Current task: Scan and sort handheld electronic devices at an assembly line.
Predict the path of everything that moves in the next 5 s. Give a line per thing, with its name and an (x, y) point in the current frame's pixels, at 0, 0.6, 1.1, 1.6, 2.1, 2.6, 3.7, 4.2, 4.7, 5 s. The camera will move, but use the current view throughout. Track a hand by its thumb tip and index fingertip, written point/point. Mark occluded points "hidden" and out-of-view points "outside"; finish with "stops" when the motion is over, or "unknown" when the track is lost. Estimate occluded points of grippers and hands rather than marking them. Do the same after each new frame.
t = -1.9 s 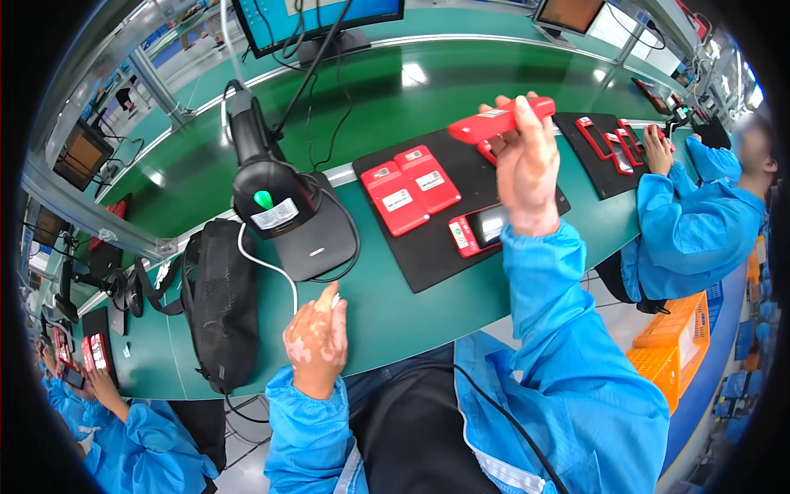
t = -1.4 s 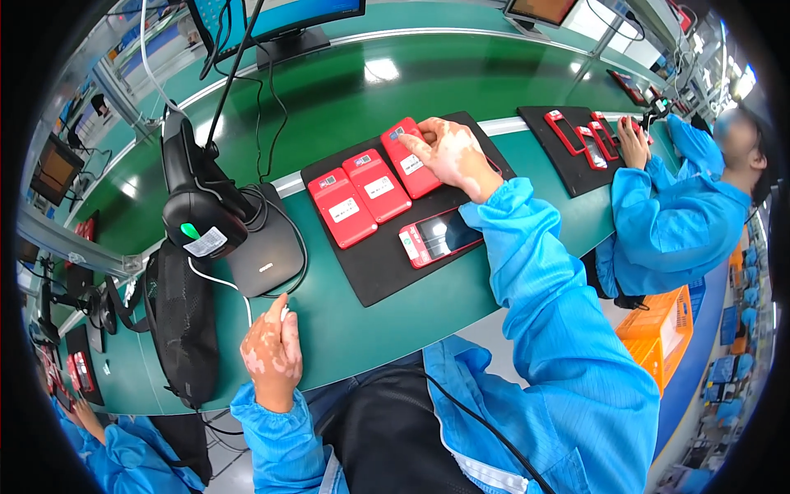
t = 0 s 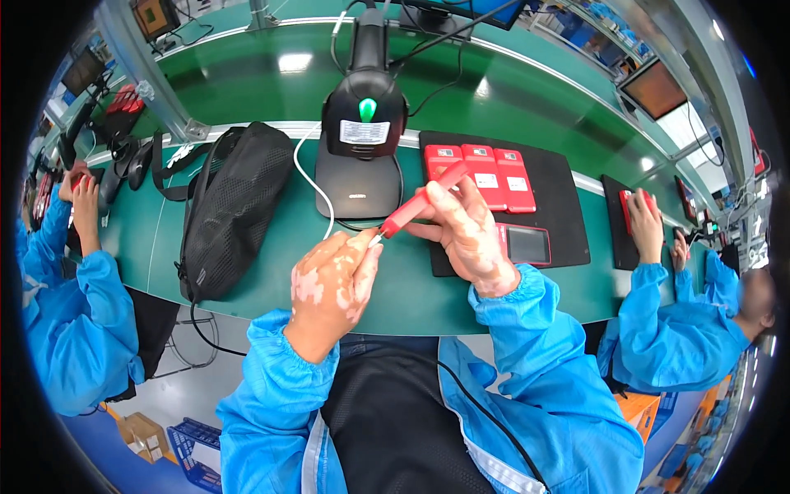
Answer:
red handheld device: (423, 199) (415, 207) (379, 195) (369, 196) (369, 194) (368, 192) (393, 219) stops
white USB cable: (327, 204) (327, 200) (303, 177) (287, 188) (306, 174) (309, 178) (323, 205) (324, 204) (318, 201) (316, 200)
left hand: (374, 249)/(374, 234) (368, 250)/(367, 239) (350, 238)/(334, 179) (341, 234)/(327, 178) (336, 230)/(319, 171) (336, 226)/(321, 170) (365, 261)/(349, 235) (368, 262)/(353, 235) (371, 265)/(360, 232) (368, 267)/(360, 233)
right hand: (436, 186)/(429, 177) (411, 201)/(427, 182) (380, 229)/(402, 154) (373, 229)/(389, 162) (368, 230)/(389, 159) (366, 227)/(388, 160) (373, 233)/(406, 178) (377, 232)/(407, 178) (382, 231)/(413, 176) (383, 230)/(413, 177)

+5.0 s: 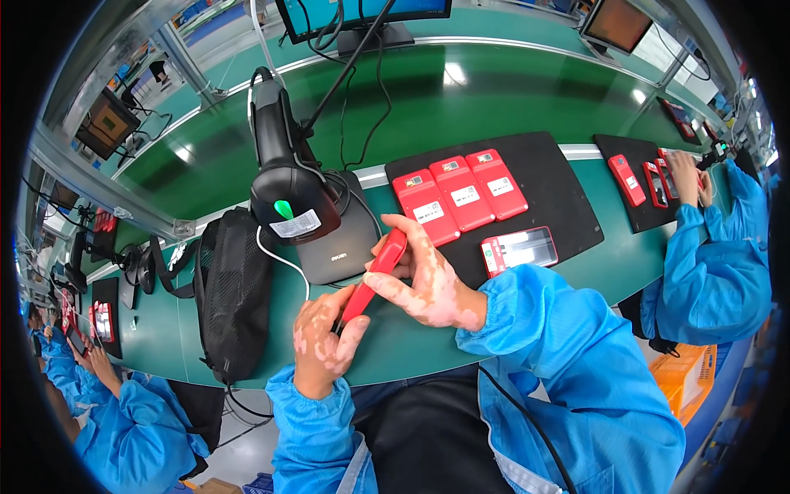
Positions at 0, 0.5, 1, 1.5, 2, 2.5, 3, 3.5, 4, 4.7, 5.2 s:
red handheld device: (374, 277) (372, 276) (373, 275) (393, 231) (541, 161) (530, 168) stops
red handheld device: (518, 251) (518, 251) (518, 251) (518, 251) (518, 251) (518, 251) (518, 259) (402, 242) (398, 248) (393, 256) (351, 252)
white USB cable: (300, 272) (300, 269) (299, 270) (302, 274) (301, 273) (298, 266) (301, 262) (295, 263) (301, 269) (296, 258) (286, 239)
left hand: (369, 319)/(351, 289) (368, 319)/(351, 289) (369, 318)/(351, 288) (347, 304)/(345, 290) (348, 303)/(349, 286) (349, 303)/(347, 292) (349, 305)/(348, 289) (350, 300)/(344, 286) (350, 296)/(349, 284) (362, 305)/(342, 270) (334, 287)/(303, 242)
right hand: (368, 285)/(386, 217) (365, 284)/(386, 219) (369, 281)/(385, 217) (388, 231)/(418, 181) (543, 132)/(531, 137) (522, 225)/(529, 184) (521, 287)/(512, 210) (415, 205)/(400, 205) (390, 236)/(417, 204) (386, 267)/(414, 204) (364, 282)/(353, 217)

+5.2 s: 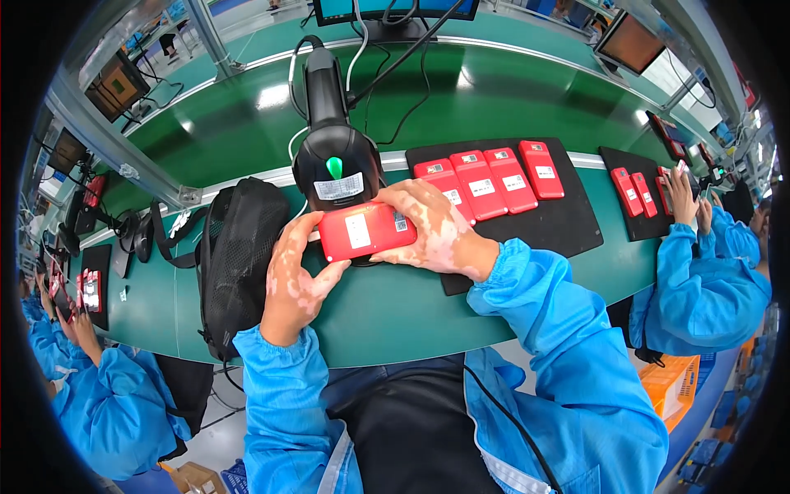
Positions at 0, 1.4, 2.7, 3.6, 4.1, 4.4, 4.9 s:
red handheld device: (367, 230) (373, 281) (366, 271) (368, 273) (363, 262) (367, 265) (358, 257)
white USB cable: (302, 210) (314, 242) (317, 246) (315, 246) (314, 241) (312, 249) (310, 251)
left hand: (345, 264)/(320, 215) (346, 304)/(344, 299) (353, 305)/(342, 292) (356, 307)/(343, 291) (342, 301)/(341, 278) (346, 305)/(344, 282) (347, 306)/(342, 291)
right hand: (376, 261)/(375, 195) (390, 277)/(384, 253) (373, 279)/(373, 235) (377, 276)/(375, 235) (376, 254)/(382, 217) (373, 260)/(382, 217) (364, 248)/(382, 218)

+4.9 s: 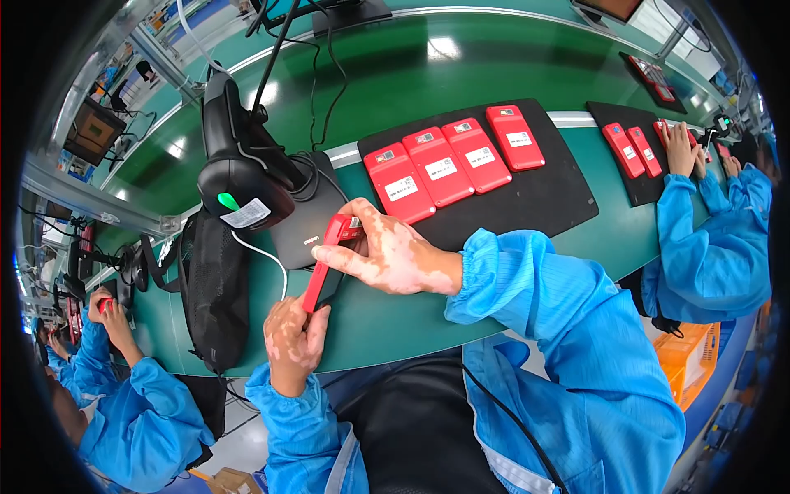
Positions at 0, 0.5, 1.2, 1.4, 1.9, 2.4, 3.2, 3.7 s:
red handheld device: (326, 262) (329, 272) (311, 238) (309, 243) (314, 243) (319, 240) stops
white USB cable: (279, 263) (271, 251) hidden hidden hidden hidden (273, 258) (258, 260)
black barcode scanner: (236, 180) (236, 180) (235, 191) (232, 197) (239, 186) stops
left hand: (322, 311)/(315, 298) (308, 307)/(294, 280) (269, 257)/(264, 241) (269, 259)/(264, 242) (271, 266)/(267, 246) (274, 263)/(267, 245) (270, 262)/(269, 245) (284, 272)/(281, 256)
right hand: (319, 257)/(346, 218) (338, 301)/(324, 224) (328, 257)/(311, 201) (329, 260)/(309, 202) (332, 265)/(313, 205) (338, 260)/(314, 203) (330, 266)/(316, 208) (327, 260)/(311, 176)

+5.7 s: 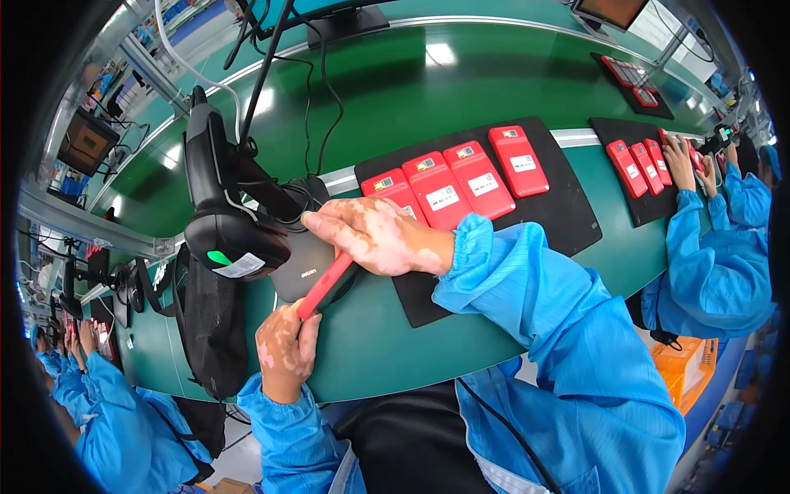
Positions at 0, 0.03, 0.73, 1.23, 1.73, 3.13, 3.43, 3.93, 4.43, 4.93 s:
red handheld device: (518, 161) (518, 161) (518, 161) (518, 161) (518, 161) (518, 161) (518, 161) (518, 161) (521, 186) (519, 190)
red handheld device: (326, 282) (326, 282) (330, 278) (329, 281) (350, 297) (566, 164) (562, 164) (540, 175) (552, 193) (550, 163)
red handheld device: (393, 196) (393, 196) (393, 196) (393, 196) (393, 196) (393, 196) (393, 196) (393, 196) (393, 196) (384, 211)
left hand: (314, 317)/(307, 302) (313, 317)/(306, 303) (316, 317)/(307, 321) (316, 318)/(308, 320) (319, 330)/(314, 323) (321, 341)/(305, 305) (419, 318)/(369, 240) (434, 320)/(416, 231) (447, 312)/(422, 234) (443, 194)/(419, 159)
right hand: (310, 226)/(323, 236) (311, 225)/(324, 235) (310, 214)/(316, 227) (305, 229)/(314, 230) (347, 305)/(359, 284) (596, 123)/(552, 122) (590, 121)/(548, 124) (513, 151)/(518, 121) (487, 176)/(485, 132) (481, 183)/(472, 135)

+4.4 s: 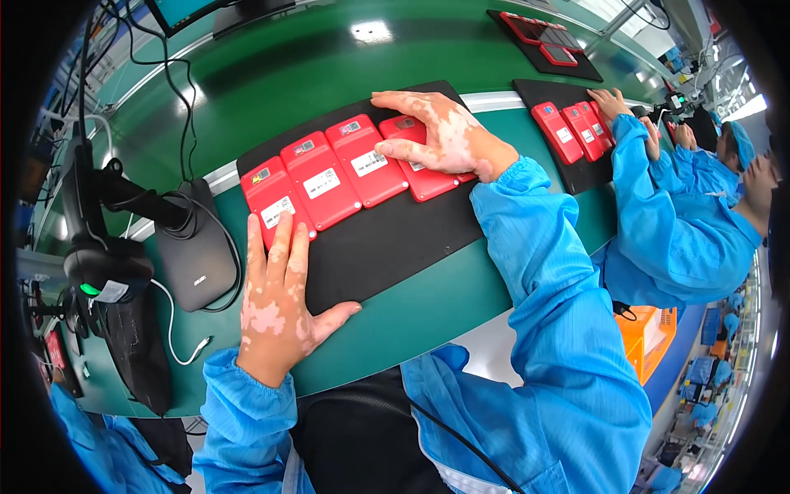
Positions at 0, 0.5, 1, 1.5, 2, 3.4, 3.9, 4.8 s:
red handheld device: (367, 161) (367, 161) (367, 161) (367, 161) (277, 68) (226, 67) stops
red handheld device: (418, 158) (416, 163) (422, 166) (412, 156) (311, 53) (258, 53) stops
red handheld device: (462, 163) (457, 130) (454, 132) (451, 134) (346, 44) (285, 41) stops
red handheld device: (276, 205) (270, 203) (274, 215) (277, 221) (210, 103) (176, 97) stops
red handheld device: (320, 180) (326, 180) (330, 195) (321, 194) (243, 84) (198, 82) stops
black rectangular mat: (367, 198) (367, 198) (367, 198) (371, 200) (292, 93) (247, 77) stops
black mat with red devices: (546, 44) (546, 44) (546, 44) (546, 44) (546, 44) (543, 34) (534, 27) (473, 35)
left hand: (348, 306)/(303, 226) (327, 177)/(303, 142) (334, 187)/(309, 152) (343, 375)/(322, 341) (359, 374)/(327, 342) (333, 363)/(319, 340) (347, 362)/(330, 335) (336, 346)/(323, 322)
right hand: (379, 151)/(379, 103) (374, 159)/(364, 107) (382, 163)/(375, 115) (422, 274)/(402, 205) (305, 127)/(298, 76) (474, 52)/(504, 54) (484, 47)/(490, 48) (337, 64)/(348, 63)

